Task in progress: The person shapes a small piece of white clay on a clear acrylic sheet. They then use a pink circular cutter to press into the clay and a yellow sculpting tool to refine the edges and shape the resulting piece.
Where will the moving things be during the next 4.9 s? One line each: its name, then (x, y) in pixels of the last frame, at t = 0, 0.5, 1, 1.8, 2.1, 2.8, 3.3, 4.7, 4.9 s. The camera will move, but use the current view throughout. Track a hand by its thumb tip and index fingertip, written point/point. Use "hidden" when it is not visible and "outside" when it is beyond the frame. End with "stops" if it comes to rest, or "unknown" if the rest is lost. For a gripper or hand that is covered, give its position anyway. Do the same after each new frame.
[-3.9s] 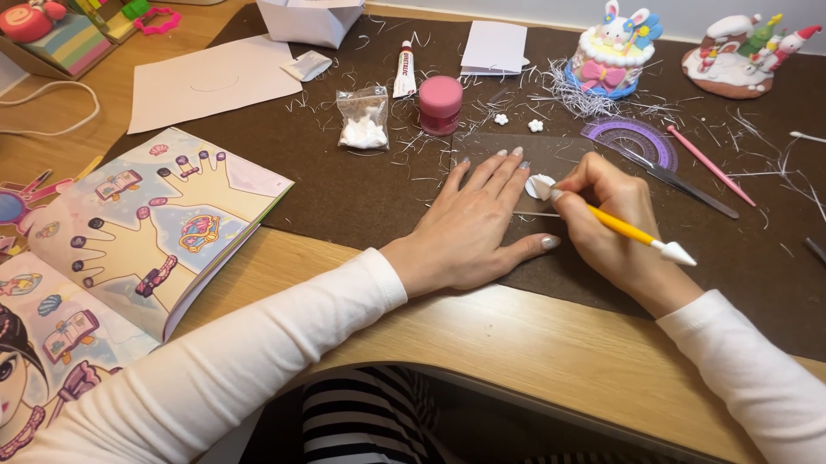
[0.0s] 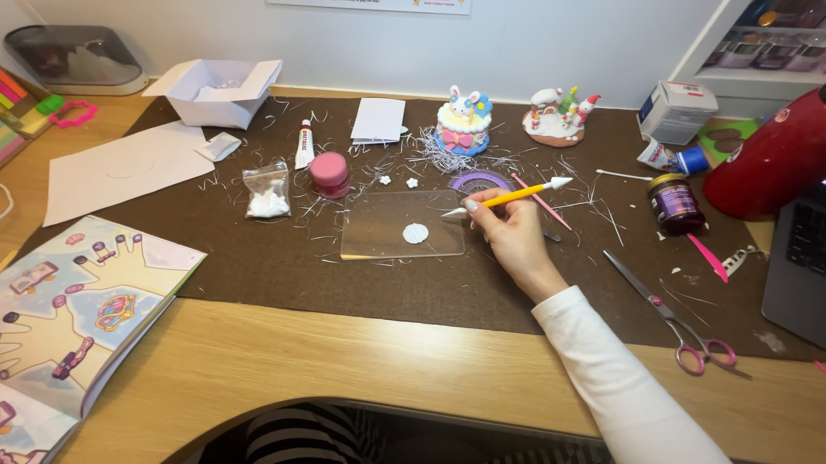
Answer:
yellow sculpting tool with white tips: (508, 197) (509, 197) (504, 198) (513, 195) (480, 174) (435, 155) (437, 160) (463, 186) (461, 187)
small piece of white clay: (416, 233) (416, 233) (416, 233) (416, 233) (416, 233) (416, 233) (425, 232) (427, 206) (425, 210)
right hand: (471, 206)/(467, 200) (467, 208)/(465, 204) (467, 206)/(469, 203) (473, 206)/(474, 198) (444, 188)/(441, 193) (420, 178)/(421, 191) (421, 180)/(421, 193) (429, 201)/(429, 204) (426, 203)/(427, 202)

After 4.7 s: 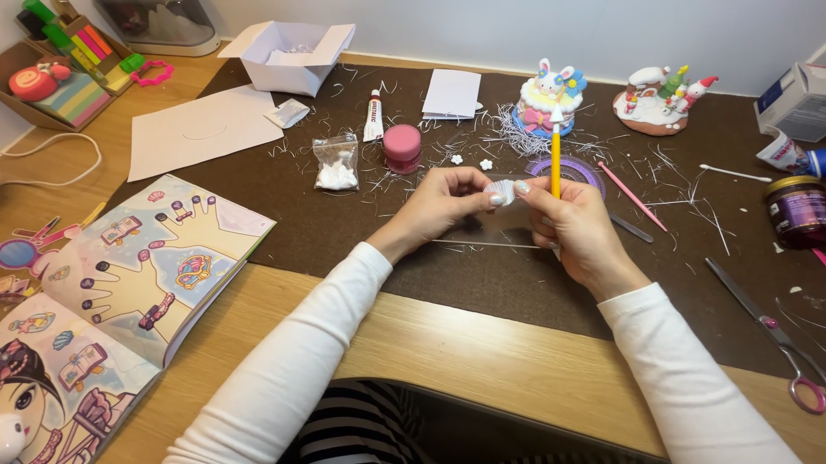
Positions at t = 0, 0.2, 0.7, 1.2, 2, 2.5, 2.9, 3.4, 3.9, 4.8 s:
yellow sculpting tool with white tips: (556, 174) (554, 175) (550, 179) (549, 178) (550, 178) (550, 179) (555, 177) (550, 180) (547, 179) (538, 182)
small piece of white clay: (503, 192) (501, 196) (506, 205) (505, 206) (505, 208) (503, 211) (502, 209) stops
left hand: (500, 202)/(501, 193) (503, 202)/(506, 198) (507, 206)/(513, 207) (502, 205)/(510, 212) (503, 200)/(505, 207) (504, 200)/(507, 213) (502, 197)/(506, 209) (498, 184)/(501, 198) (499, 188)/(502, 199) (503, 199)/(506, 182)
right hand: (516, 188)/(513, 191) (512, 190)/(512, 189) (510, 194)/(511, 193) (509, 198)/(510, 194) (513, 200)/(509, 199) (507, 203)/(506, 197) (516, 197)/(511, 195) (512, 203)/(508, 202) (509, 205)/(508, 207) (502, 214)/(508, 202)

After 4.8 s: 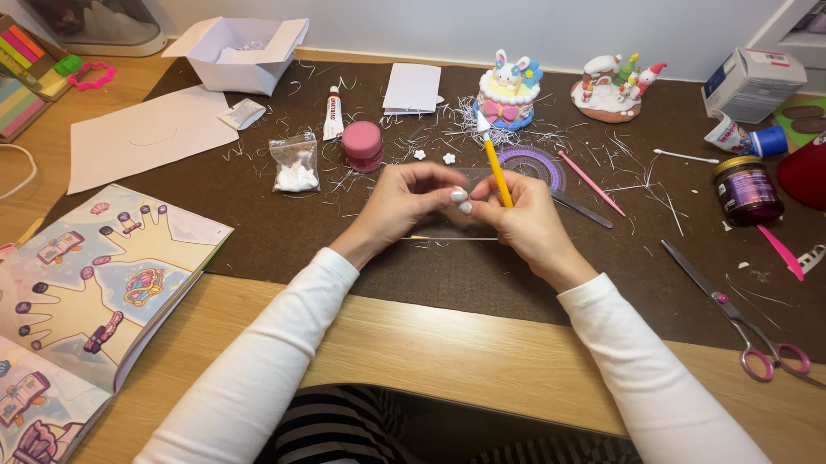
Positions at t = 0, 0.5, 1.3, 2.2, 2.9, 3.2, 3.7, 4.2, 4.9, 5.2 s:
yellow sculpting tool with white tips: (498, 174) (501, 172) (503, 172) (502, 171) (507, 170) (515, 170) (510, 172) stops
left hand: (464, 193)/(466, 176) (447, 161)/(450, 185) (447, 177)/(451, 167) (440, 155)/(432, 186) (449, 180)/(453, 177) (448, 184)/(449, 176) (443, 176)/(455, 173) (450, 177)/(455, 176) (448, 179)/(455, 179) (448, 174)/(450, 181)
right hand: (465, 208)/(470, 196) (469, 204)/(472, 195) (471, 202)/(473, 194) (471, 203)/(472, 194) (475, 201)/(475, 195) (479, 196)/(481, 194) (474, 200)/(476, 197) stops

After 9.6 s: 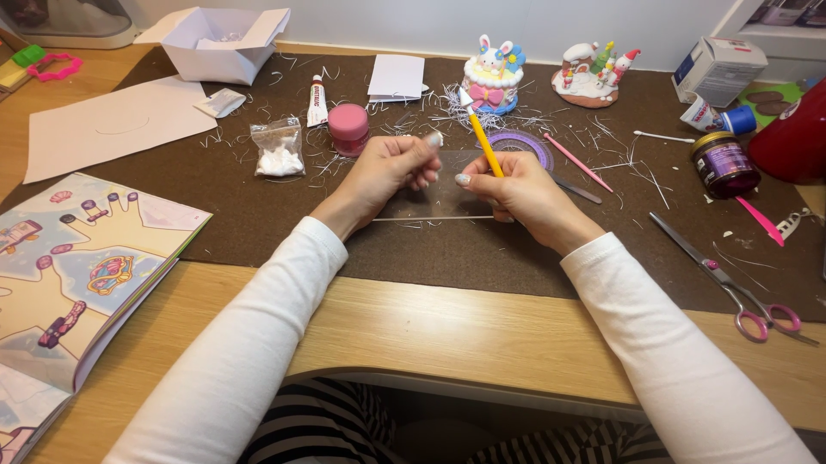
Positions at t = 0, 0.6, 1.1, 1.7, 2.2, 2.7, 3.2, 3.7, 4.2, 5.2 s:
left hand: (439, 141)/(440, 161) (446, 157)/(442, 159) (441, 144)/(439, 158) (442, 145)/(440, 158) (446, 158)/(442, 157) (437, 134)/(437, 162) (439, 140)/(442, 159) (444, 159)/(445, 154) (444, 157)/(445, 153) (443, 143)/(442, 159)

